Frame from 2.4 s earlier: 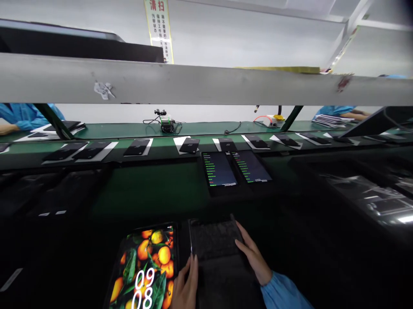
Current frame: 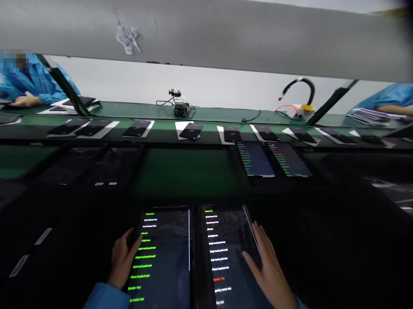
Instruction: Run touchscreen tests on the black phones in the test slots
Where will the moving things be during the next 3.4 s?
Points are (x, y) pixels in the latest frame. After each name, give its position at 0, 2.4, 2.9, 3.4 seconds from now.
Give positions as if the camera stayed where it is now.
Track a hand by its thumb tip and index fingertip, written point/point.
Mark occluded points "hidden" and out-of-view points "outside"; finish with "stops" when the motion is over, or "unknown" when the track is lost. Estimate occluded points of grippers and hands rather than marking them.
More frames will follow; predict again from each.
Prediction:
right hand: (246, 250)/(254, 225) (256, 248)/(256, 225) (246, 237)/(242, 220) outside/(220, 292)

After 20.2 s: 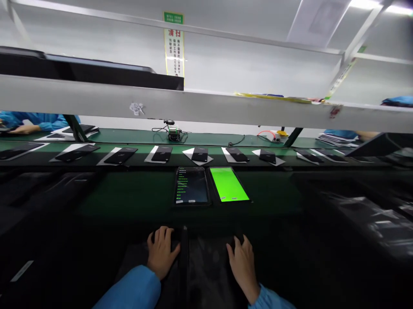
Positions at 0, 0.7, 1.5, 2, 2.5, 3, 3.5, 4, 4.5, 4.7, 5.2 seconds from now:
black tablet: (150, 270) (149, 274) (144, 278) (146, 280) (149, 283) (149, 283) (149, 283) (149, 283) (149, 283) (149, 283) (154, 282)
black tablet: (214, 273) (215, 279) (218, 278) (218, 280) (218, 288) (218, 288) (218, 288) (218, 288) (218, 288) (218, 288) (221, 291)
left hand: (174, 241)/(173, 231) (174, 239)/(172, 232) (116, 274)/(110, 251) unknown
right hand: (230, 244)/(233, 237) (229, 241)/(232, 238) (226, 250)/(235, 231) (223, 275)/(234, 240) (240, 289)/(249, 261) (224, 283)/(218, 259) (240, 285)/(237, 257) (233, 251)/(231, 239) (227, 239)/(228, 236) (228, 238)/(228, 235) (234, 235)/(232, 230)

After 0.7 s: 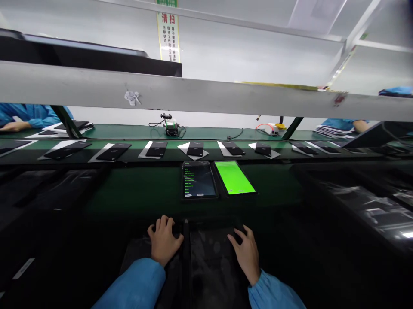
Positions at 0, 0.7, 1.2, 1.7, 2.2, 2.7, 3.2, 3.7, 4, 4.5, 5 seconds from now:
black tablet: (154, 266) (149, 271) (151, 272) (154, 275) (154, 275) (154, 275) (154, 275) (154, 275) (154, 275) (159, 274) (152, 277)
black tablet: (218, 268) (221, 267) (221, 269) (221, 277) (221, 277) (221, 277) (221, 277) (221, 277) (221, 277) (224, 278) (225, 279)
left hand: (176, 232)/(175, 226) (121, 267)/(114, 246) unknown
right hand: (230, 232)/(233, 229) (228, 241)/(236, 223) (226, 264)/(235, 231) (242, 276)/(250, 250) (227, 271)/(220, 249) (242, 272)/(239, 247) (234, 242)/(232, 230) (228, 230)/(230, 227) (229, 229)/(229, 227) (235, 226)/(233, 221) (236, 223)/(233, 216)

